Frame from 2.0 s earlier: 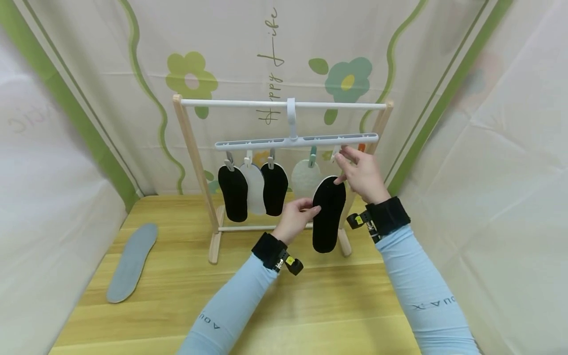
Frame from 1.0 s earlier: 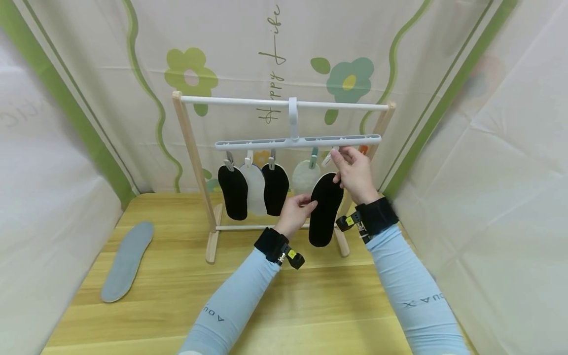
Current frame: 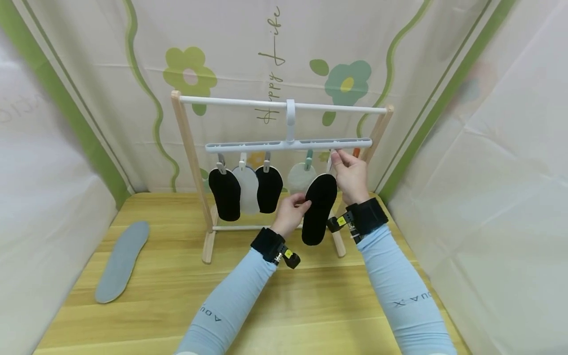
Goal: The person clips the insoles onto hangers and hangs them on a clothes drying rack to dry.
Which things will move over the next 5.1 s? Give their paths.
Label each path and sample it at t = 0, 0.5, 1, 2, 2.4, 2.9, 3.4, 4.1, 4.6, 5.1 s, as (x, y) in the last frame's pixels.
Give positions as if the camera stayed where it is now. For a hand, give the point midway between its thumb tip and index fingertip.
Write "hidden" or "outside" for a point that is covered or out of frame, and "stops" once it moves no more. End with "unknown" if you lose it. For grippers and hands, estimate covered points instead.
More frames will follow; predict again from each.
black insole: (319, 209) (317, 207) (321, 204) (321, 202) (318, 200) (317, 198) (318, 195) (317, 185) stops
left hand: (312, 201) (311, 199) (314, 198) (315, 195) (311, 193) (308, 194) (307, 195) (295, 204) (245, 230) (167, 234)
right hand: (334, 149) (334, 148) (334, 149) (328, 151) (326, 154) (327, 154) (331, 159) (341, 173) (365, 205) (375, 239)

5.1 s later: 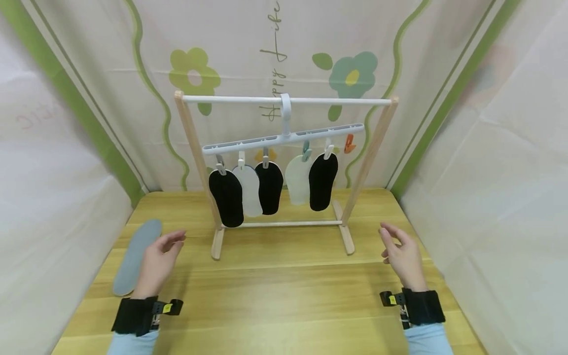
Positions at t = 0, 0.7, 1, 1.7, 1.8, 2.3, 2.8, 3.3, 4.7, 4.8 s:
gray insole: (136, 254) (136, 254) (136, 254) (136, 254) (136, 254) (121, 198) (115, 194) (104, 197) (63, 187) (66, 191)
left hand: (180, 237) (153, 248) (147, 244) (145, 202) (145, 200) (153, 204) (159, 197) (152, 200) (150, 207) (151, 209)
right hand: (384, 229) (387, 263) (379, 274) (363, 288) (362, 290) (365, 287) (360, 295) (365, 292) (370, 287) (370, 286)

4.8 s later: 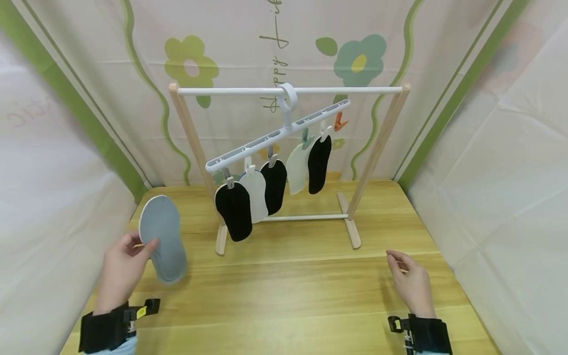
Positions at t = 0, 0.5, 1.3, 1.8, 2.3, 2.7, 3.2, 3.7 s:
gray insole: (164, 240) (177, 256) (231, 261) (250, 254) (257, 254) (257, 253) (258, 254) (260, 256)
left hand: (150, 238) (165, 254) (222, 261) (243, 254) (253, 253) (255, 253) (258, 255) (260, 256)
right hand: (391, 256) (391, 257) (386, 245) (368, 190) (351, 124) (336, 114) stops

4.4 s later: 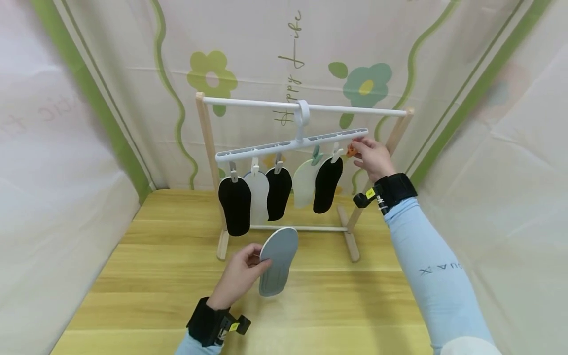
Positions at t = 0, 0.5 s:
right hand: (353, 141) (359, 151)

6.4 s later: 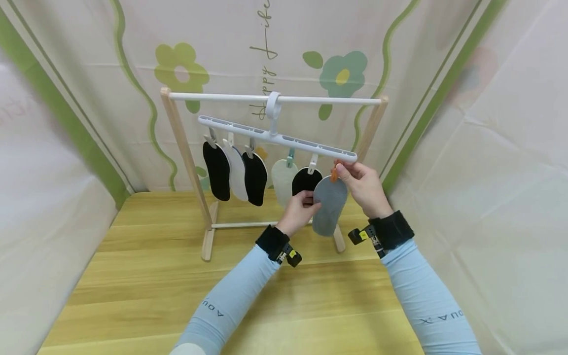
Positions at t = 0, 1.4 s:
right hand: (336, 165) (349, 165)

